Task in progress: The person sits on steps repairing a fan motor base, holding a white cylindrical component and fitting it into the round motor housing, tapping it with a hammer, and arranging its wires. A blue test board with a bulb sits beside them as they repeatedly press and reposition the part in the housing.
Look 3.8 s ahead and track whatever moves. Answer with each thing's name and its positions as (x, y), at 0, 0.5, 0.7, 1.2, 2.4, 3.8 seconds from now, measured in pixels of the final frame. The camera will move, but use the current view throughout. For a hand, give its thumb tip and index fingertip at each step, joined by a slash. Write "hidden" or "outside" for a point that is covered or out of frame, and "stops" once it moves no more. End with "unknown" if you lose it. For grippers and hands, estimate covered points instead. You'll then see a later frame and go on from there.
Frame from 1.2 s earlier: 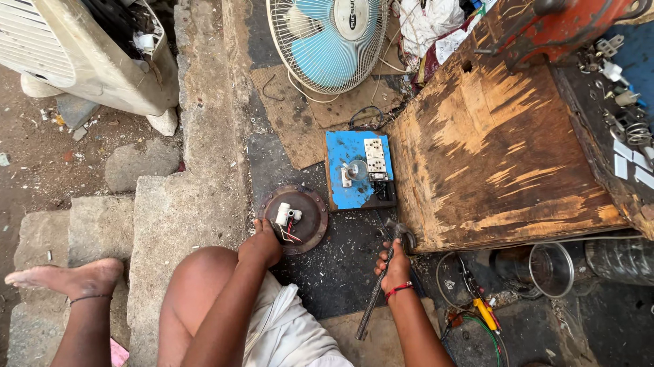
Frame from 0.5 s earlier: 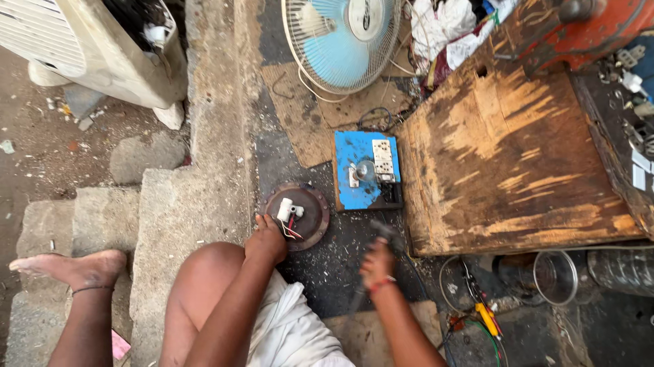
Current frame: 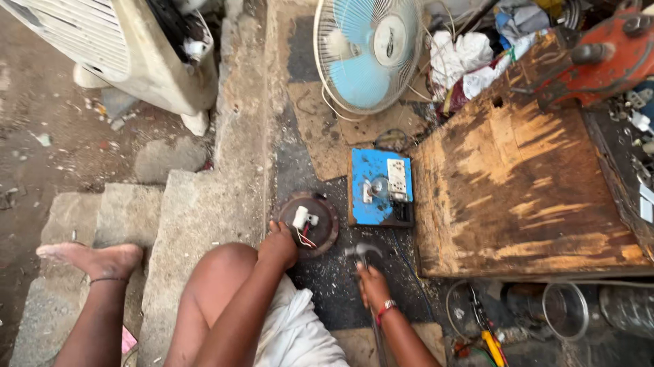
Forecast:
claw hammer: (371, 298) (353, 291) (354, 295) (386, 293) (377, 273) (357, 310)
left hand: (285, 239)/(279, 216) (285, 220)/(272, 214) (288, 225)/(274, 212) (285, 232)/(275, 223) (288, 239)/(282, 216) (291, 207)/(273, 200)
right hand: (359, 263)/(356, 275) (353, 294)/(351, 287) (352, 297)/(354, 288) (362, 307)/(365, 296) (341, 299)/(351, 291) (335, 235)/(339, 228)

